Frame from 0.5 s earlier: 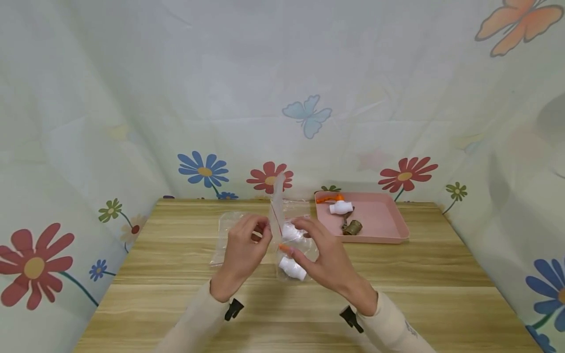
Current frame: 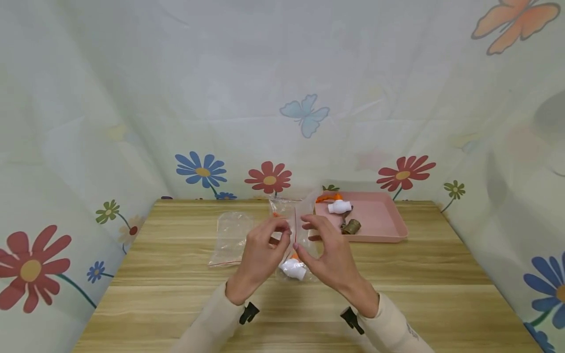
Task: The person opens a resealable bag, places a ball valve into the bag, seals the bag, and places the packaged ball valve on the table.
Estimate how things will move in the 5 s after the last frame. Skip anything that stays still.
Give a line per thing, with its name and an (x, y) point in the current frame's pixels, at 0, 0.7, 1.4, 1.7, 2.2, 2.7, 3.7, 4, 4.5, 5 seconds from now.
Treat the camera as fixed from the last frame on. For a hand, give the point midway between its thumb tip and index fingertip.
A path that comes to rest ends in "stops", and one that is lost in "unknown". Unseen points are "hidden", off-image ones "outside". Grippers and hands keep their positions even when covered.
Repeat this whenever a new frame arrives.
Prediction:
clear resealable bag with red strip: (302, 218) (279, 223) (293, 219) (294, 232) (287, 252) (284, 254) stops
left hand: (294, 229) (294, 234) (279, 234) (282, 233) (284, 236) (280, 237) stops
right hand: (302, 231) (312, 231) (327, 230) (321, 232) (312, 237) (336, 209) (343, 203) (336, 205) (343, 216) (344, 218)

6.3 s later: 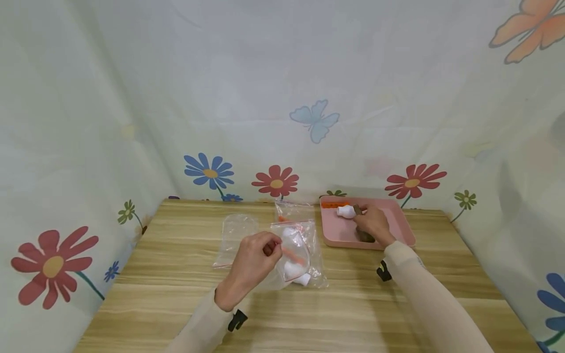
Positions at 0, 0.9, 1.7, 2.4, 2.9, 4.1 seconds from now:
brass ball valve: (365, 234) (365, 230) (355, 217) (345, 212) (335, 224) (307, 248)
left hand: (285, 244) (285, 244) (286, 241) (287, 240) (288, 238) (296, 236)
right hand: (356, 213) (365, 211) (362, 203) (358, 203) (351, 218) (318, 241)

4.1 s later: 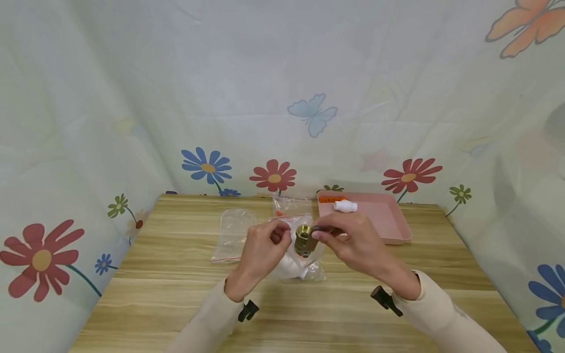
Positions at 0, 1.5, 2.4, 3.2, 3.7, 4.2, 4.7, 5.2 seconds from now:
clear resealable bag with red strip: (290, 255) (294, 254) (292, 245) (297, 244) (301, 247) (298, 250) stops
brass ball valve: (305, 240) (294, 271) (285, 259) (302, 259) (306, 263) (303, 267) (302, 271) (298, 271)
left hand: (294, 230) (298, 226) (283, 220) (277, 223) (300, 221) (310, 230) (309, 233) (308, 234)
right hand: (316, 234) (304, 248) (315, 242) (319, 226) (324, 225) (316, 229) (315, 233) (311, 236)

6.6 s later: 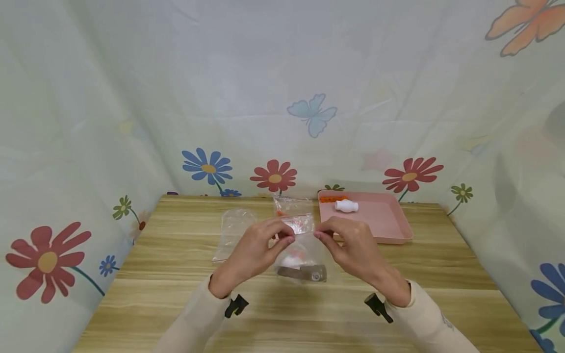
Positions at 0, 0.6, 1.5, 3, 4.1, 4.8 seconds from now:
left hand: (299, 239) (295, 240) (288, 243) (271, 240) (283, 239) (287, 239)
right hand: (319, 235) (321, 234) (324, 231) (328, 226) (321, 231) (318, 232)

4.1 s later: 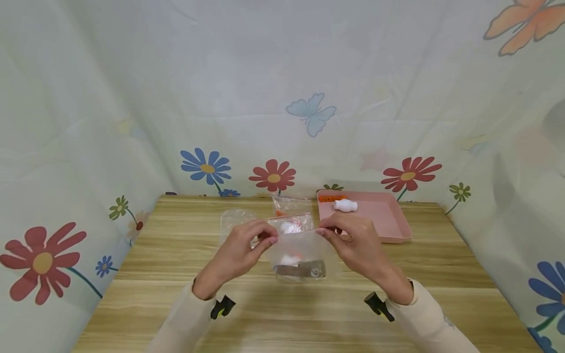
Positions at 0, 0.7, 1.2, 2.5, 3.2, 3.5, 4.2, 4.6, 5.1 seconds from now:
clear resealable bag with red strip: (298, 255) (297, 256) (297, 257) (302, 260) (303, 259) (305, 258) (322, 255) (343, 261) (354, 270)
brass ball valve: (303, 269) (301, 270) (300, 272) (306, 274) (309, 273) (311, 271) (319, 268) (335, 276) (345, 283)
left hand: (282, 239) (286, 239) (293, 237) (283, 243) (280, 246) (278, 245) (299, 238) (322, 244) (336, 254)
right hand: (320, 230) (318, 231) (317, 234) (322, 233) (330, 233) (330, 232) (359, 231) (381, 239) (388, 246)

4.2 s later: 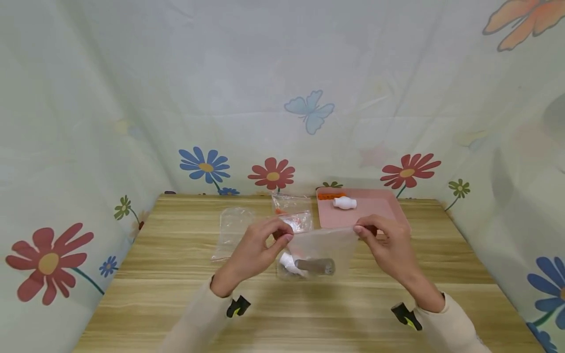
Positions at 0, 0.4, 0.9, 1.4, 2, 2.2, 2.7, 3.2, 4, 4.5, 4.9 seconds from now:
clear resealable bag with red strip: (320, 253) (341, 258) (352, 267) (348, 256) (340, 247) (339, 246) stops
brass ball valve: (317, 266) (333, 273) (343, 279) (341, 273) (339, 268) (339, 267) (342, 260) stops
left hand: (297, 236) (321, 242) (334, 251) (327, 231) (321, 222) (320, 220) (316, 220) (306, 217) (271, 228) (254, 236) (249, 244)
right hand: (357, 228) (379, 236) (387, 243) (376, 224) (362, 211) (361, 210) (356, 211) (360, 198) (339, 215) (319, 231) (300, 246)

